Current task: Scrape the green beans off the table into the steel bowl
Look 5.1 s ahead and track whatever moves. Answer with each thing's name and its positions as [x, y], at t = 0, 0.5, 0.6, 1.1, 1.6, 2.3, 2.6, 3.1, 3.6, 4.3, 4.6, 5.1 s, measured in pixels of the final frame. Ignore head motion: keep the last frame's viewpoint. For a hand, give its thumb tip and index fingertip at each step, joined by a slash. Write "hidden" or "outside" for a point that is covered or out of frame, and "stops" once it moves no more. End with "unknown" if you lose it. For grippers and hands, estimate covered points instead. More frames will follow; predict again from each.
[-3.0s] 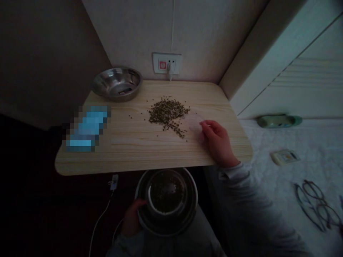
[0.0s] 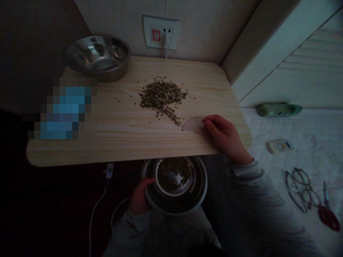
steel bowl with beans: [174, 183] [171, 182] [169, 182] [159, 184] [157, 184] [154, 184] [155, 184] [154, 183] [147, 183] [156, 184] [161, 185] [160, 184]
clear plastic protractor: [195, 125] [178, 147] [178, 131] [171, 115] [168, 112] [168, 115] [167, 118] [160, 117] [143, 134] [184, 111] [176, 116] [170, 123]
left hand: [156, 177]/[157, 179] [152, 176]/[156, 176] [150, 178]/[152, 178] [140, 184]/[139, 183] [138, 183]/[136, 182] [138, 188]/[135, 184] [139, 188]/[136, 183] [137, 187]/[135, 183] [126, 184]/[125, 183] [136, 182]/[135, 183] [143, 186]/[142, 184] [139, 183]/[139, 182]
right hand: [207, 124]/[202, 123] [191, 145]/[185, 144] [191, 130]/[185, 129] [180, 115]/[176, 115] [177, 110]/[173, 109] [179, 116]/[175, 114] [178, 117]/[174, 116] [170, 118]/[166, 117] [153, 131]/[151, 132] [195, 109]/[191, 109] [186, 115]/[183, 114] [181, 124]/[178, 122]

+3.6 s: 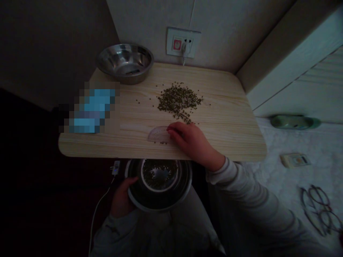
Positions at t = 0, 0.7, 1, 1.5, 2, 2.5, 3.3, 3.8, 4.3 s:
steel bowl with beans: [159, 182] [167, 184] [172, 185] [171, 184] stops
clear plastic protractor: [160, 134] [200, 116] [192, 120] [186, 126] [187, 126] [186, 132] [186, 133] [186, 131] [176, 149]
left hand: [138, 181]/[138, 180] [148, 180]/[148, 181] [154, 184]/[155, 183] [151, 181]/[151, 180] [150, 181]/[152, 180] [153, 180]/[155, 180] [152, 180]/[156, 179] [153, 181]/[155, 181] [153, 184]/[152, 178]
right hand: [170, 132]/[167, 133] [212, 115]/[207, 114] [203, 119]/[199, 119] [198, 127]/[193, 125] [198, 127]/[194, 126] [198, 134]/[193, 132] [197, 134]/[193, 132] [197, 132]/[193, 131] [189, 149]/[183, 147]

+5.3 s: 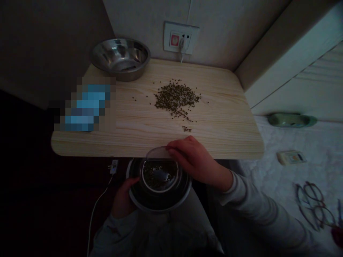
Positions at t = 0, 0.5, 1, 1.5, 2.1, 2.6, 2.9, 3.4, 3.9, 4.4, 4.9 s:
steel bowl with beans: [159, 182] [171, 184] [172, 184] [174, 184] [174, 184] [175, 184] [174, 184] [178, 182] [178, 183] [180, 183] [181, 183]
clear plastic protractor: [159, 154] [199, 124] [192, 134] [190, 133] [189, 136] [195, 142] [195, 135] [181, 148] [204, 125] [199, 132] [201, 133]
left hand: [140, 185]/[137, 181] [152, 181]/[156, 180] [154, 179]/[159, 179] [155, 176]/[160, 178] [156, 179]/[159, 177] [156, 179]/[160, 180] [156, 179]/[161, 178] [159, 176]/[162, 178] [158, 179]/[162, 178] [161, 179]/[167, 178] [161, 177]/[166, 179]
right hand: [171, 154]/[166, 152] [211, 124]/[207, 123] [203, 137]/[199, 135] [203, 135]/[198, 133] [202, 138]/[197, 136] [209, 143]/[205, 141] [207, 137]/[203, 134] [192, 144]/[187, 144] [215, 126]/[211, 128] [211, 130]/[207, 133] [213, 130]/[209, 133]

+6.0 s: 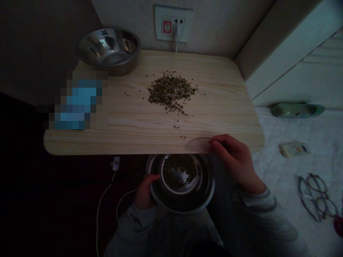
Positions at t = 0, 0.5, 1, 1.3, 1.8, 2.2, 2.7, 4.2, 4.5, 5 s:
steel bowl with beans: [180, 181] [182, 182] [181, 181] [183, 181] [185, 181] [180, 179] hidden [171, 177] stops
clear plastic protractor: [200, 145] [200, 136] [196, 135] [196, 135] [200, 135] [199, 136] [199, 134] [187, 127] [181, 127] [178, 131]
right hand: [213, 143]/[209, 143] [213, 137]/[209, 136] [208, 136]/[205, 135] [208, 135]/[205, 134] [212, 134]/[210, 134] [211, 135]/[208, 136] [210, 134]/[208, 134] [199, 126]/[196, 127] [193, 127]/[190, 127] [190, 132]/[186, 131]

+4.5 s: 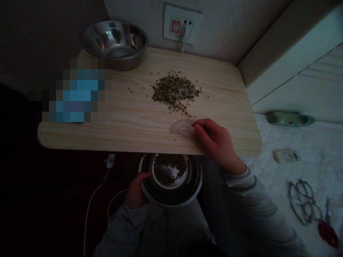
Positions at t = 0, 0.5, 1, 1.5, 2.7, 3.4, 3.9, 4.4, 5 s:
clear plastic protractor: [184, 128] [181, 131] [190, 135] [191, 135] [180, 148] [190, 134] [209, 122] [211, 105] [197, 117]
left hand: [153, 172]/[157, 173] [153, 170]/[157, 171] [152, 171]/[155, 173] [152, 172]/[156, 173] [153, 172]/[156, 172] [154, 172]/[156, 174] [154, 181]/[155, 177] [156, 181]/[156, 178] [156, 176]/[156, 177]
right hand: [197, 129]/[193, 128] [194, 132]/[189, 132] [202, 138]/[197, 136] [205, 137]/[200, 136] [193, 149]/[189, 147] [197, 136]/[202, 144] [217, 123]/[220, 129] [221, 106]/[222, 110] [208, 119]/[208, 122]

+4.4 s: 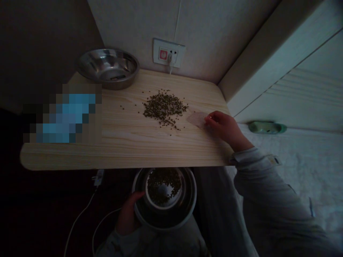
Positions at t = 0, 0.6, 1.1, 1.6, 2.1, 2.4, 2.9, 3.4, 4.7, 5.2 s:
steel bowl with beans: [165, 196] [165, 196] [164, 195] [163, 194] [163, 194] [164, 194] [165, 194] [167, 194] [159, 191] [154, 191]
clear plastic protractor: [198, 119] [186, 131] [183, 135] [180, 143] [183, 146] [193, 124] [186, 128] [180, 141] [172, 158] [171, 151]
left hand: [148, 198]/[148, 194] [148, 193]/[149, 193] [147, 196]/[148, 192] [145, 191]/[147, 190] [144, 190]/[146, 191] [148, 194]/[148, 191] [147, 188]/[150, 191] [149, 188]/[152, 190] [141, 188]/[141, 189] [139, 197]/[134, 189]
right hand: [206, 120]/[208, 123] [196, 132]/[196, 135] [194, 136]/[194, 139] [190, 144]/[190, 145] [195, 146]/[193, 146] [202, 124]/[201, 124] [195, 127]/[193, 127] [191, 141]/[189, 140] [184, 161]/[182, 159] [181, 156]/[179, 154]

